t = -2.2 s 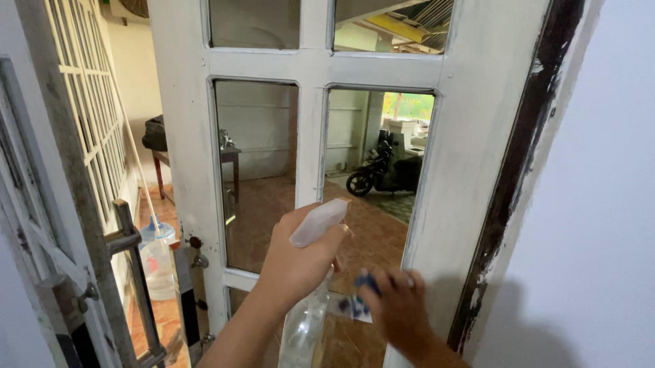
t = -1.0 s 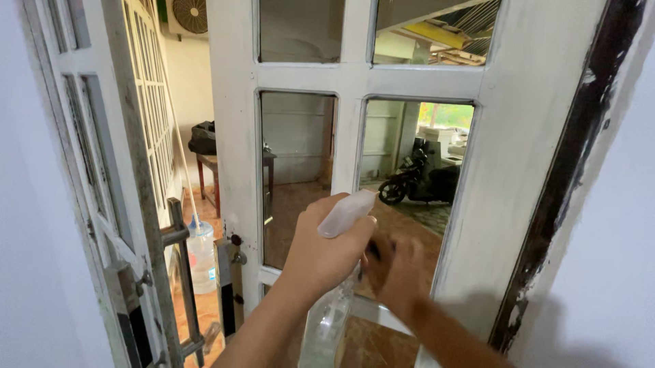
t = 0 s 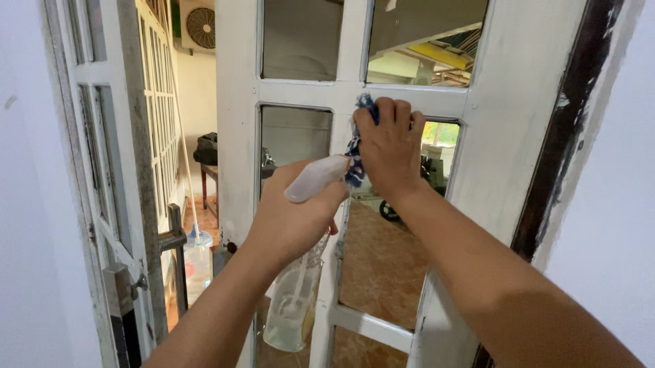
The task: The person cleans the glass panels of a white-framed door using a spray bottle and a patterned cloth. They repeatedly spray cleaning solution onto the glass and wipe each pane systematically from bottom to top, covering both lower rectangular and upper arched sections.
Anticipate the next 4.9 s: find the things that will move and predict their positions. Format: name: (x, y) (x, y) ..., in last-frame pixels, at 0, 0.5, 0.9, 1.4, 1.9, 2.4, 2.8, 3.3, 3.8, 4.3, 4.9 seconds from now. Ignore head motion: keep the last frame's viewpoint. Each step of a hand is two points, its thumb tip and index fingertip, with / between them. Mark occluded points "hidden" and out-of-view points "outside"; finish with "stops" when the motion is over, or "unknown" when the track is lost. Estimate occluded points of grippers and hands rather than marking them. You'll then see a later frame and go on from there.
clear plastic spray bottle: (303, 256) (334, 301) (342, 327) (229, 253) (223, 220) (234, 216) (229, 215) (223, 215) (231, 218) (231, 225) (240, 245)
blue and white patterned cloth: (363, 131) (399, 165) (375, 313) (326, 174) (294, 234) (284, 172) (275, 118) (280, 135) (272, 176) (321, 125) (320, 128)
left hand: (344, 186)/(344, 185) (360, 234)/(363, 231) (354, 253)/(356, 241) (240, 180)/(248, 193) (246, 163)/(248, 164) (255, 164)/(264, 156) (254, 166)/(252, 138) (251, 173)/(255, 141) (253, 164)/(264, 171) (255, 174)/(259, 152) (267, 200)/(276, 189)
right hand: (370, 134)/(361, 115) (400, 176)/(399, 158) (382, 323)/(369, 304) (334, 184)/(315, 156) (290, 247)/(286, 241) (283, 196)/(276, 175) (283, 135)/(275, 114) (284, 150)/(273, 131) (276, 192)/(269, 176) (315, 134)/(319, 120) (316, 148)/(318, 133)

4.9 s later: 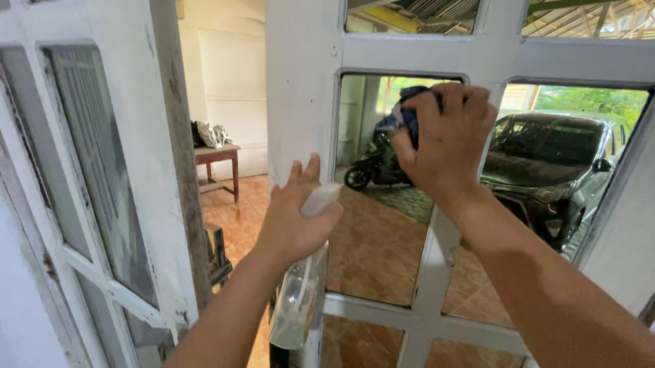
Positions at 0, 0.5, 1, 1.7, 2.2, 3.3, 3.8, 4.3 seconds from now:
clear plastic spray bottle: (303, 271) (313, 304) (290, 303) (270, 320) (304, 329) (294, 288) (273, 297) (292, 220)
blue and white patterned cloth: (409, 112) (373, 160) (337, 234) (349, 139) (342, 275) (339, 289) (316, 245) (387, 118)
left hand: (336, 210)/(337, 192) (343, 236)/(341, 212) (315, 235)/(315, 206) (302, 250)/(303, 228) (335, 255)/(320, 218) (322, 219)/(309, 185) (301, 227)/(301, 197) (335, 139)/(333, 137)
right hand: (401, 139)/(408, 119) (379, 182)/(374, 163) (351, 245)/(342, 228) (368, 160)/(356, 135) (331, 297)/(326, 274) (345, 291)/(341, 283) (323, 268)/(315, 251) (388, 143)/(390, 109)

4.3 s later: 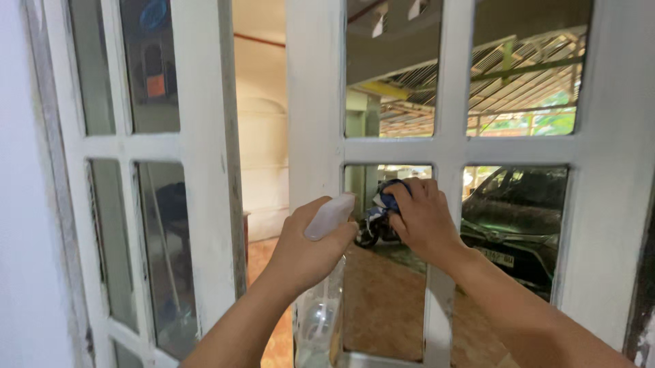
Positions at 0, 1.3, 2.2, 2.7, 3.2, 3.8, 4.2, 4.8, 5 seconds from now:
clear plastic spray bottle: (321, 291) (531, 54) (462, 56) (436, 28) (429, 19) (428, 40) (427, 40) (435, 41) (435, 35)
blue and white patterned cloth: (390, 197) outside outside outside outside outside outside outside outside
left hand: (351, 226)/(349, 222) outside outside outside outside outside outside outside outside
right hand: (393, 217)/(391, 190) outside outside outside outside outside outside outside outside

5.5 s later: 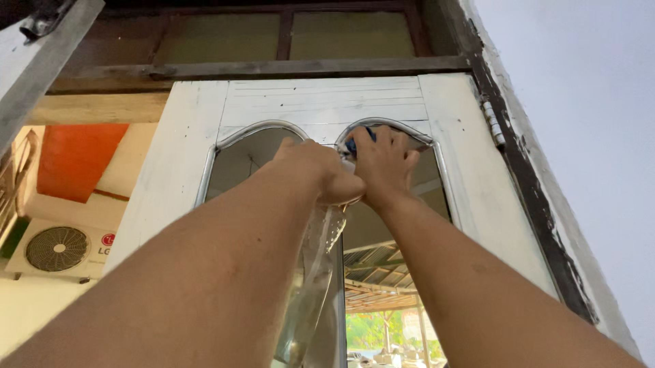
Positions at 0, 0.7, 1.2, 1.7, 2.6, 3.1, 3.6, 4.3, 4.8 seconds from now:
clear plastic spray bottle: (314, 268) (329, 306) outside outside (316, 315) outside outside outside outside
blue and white patterned cloth: (355, 142) (398, 145) (413, 218) outside (350, 124) (334, 206) outside (342, 201) outside
left hand: (346, 198)/(334, 195) (351, 227)/(343, 225) (353, 283)/(334, 273) (347, 311)/(321, 289) (347, 232)/(327, 223) (332, 298)/(309, 251) outside/(321, 353) (332, 270)/(310, 268) (352, 300)/(321, 279)
right hand: (351, 169)/(353, 141) (396, 164)/(402, 141) (410, 239)/(414, 209) outside (349, 141)/(355, 119) (336, 229)/(333, 200) outside (339, 233)/(336, 197) outside

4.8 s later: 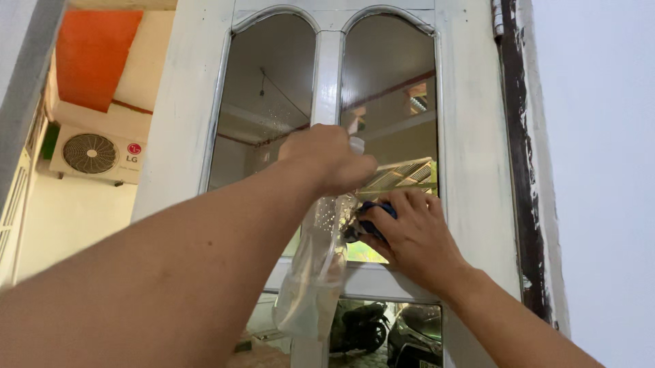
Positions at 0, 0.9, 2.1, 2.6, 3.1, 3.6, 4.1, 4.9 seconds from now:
clear plastic spray bottle: (321, 243) (334, 186) (332, 160) (345, 257) (350, 147) (355, 215) (350, 218) (337, 260)
blue and white patterned cloth: (372, 219) (399, 71) (371, 44) (380, 45) (388, 46) (416, 118) (416, 117) (388, 180)
left hand: (362, 167)/(340, 160) (372, 102)/(351, 103) (358, 87)/(348, 92) (378, 164)/(354, 159) (374, 71)/(360, 78) (386, 138)/(360, 137) (388, 130)/(366, 130) (373, 167)/(348, 160)
right hand: (363, 239)/(368, 216) (390, 81)/(401, 61) (357, 88)/(366, 51) (353, 204)/(366, 169) (378, 83)/(382, 46) (402, 134)/(410, 115) (401, 134)/(410, 116) (370, 195)/(379, 164)

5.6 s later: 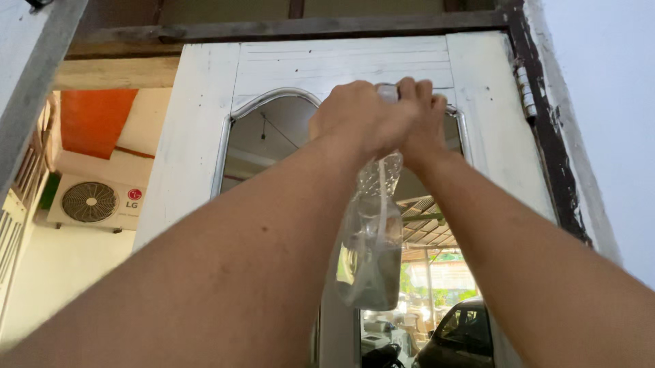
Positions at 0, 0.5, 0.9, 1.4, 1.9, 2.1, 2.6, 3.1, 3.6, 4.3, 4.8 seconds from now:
clear plastic spray bottle: (374, 210) (348, 259) (228, 299) (195, 273) (168, 291) (154, 301) (144, 338) (137, 346) (169, 285) (210, 203) (186, 218)
blue and white patterned cloth: (403, 189) (411, 166) (328, 193) (279, 106) (233, 263) (238, 166) (208, 287) (237, 162) (244, 190) (257, 44) (295, 38)
left hand: (403, 108)/(379, 122) (388, 158)/(362, 166) (273, 195)/(264, 208) (223, 186)/(212, 192) (201, 189)/(196, 171) (192, 216)/(191, 174) (178, 232)/(185, 201) (172, 244)/(181, 225) (209, 179)/(203, 182) (227, 124)/(216, 131) (189, 142)/(195, 150)
right hand: (370, 143)/(381, 102) (395, 184)/(405, 158) (317, 207)/(326, 187) (273, 118)/(284, 101) (235, 280)/(230, 240) (241, 182)/(244, 157) (212, 305)/(207, 271) (237, 181)/(237, 159) (233, 211)/(233, 180) (255, 56)/(261, 41) (292, 51)/(299, 33)

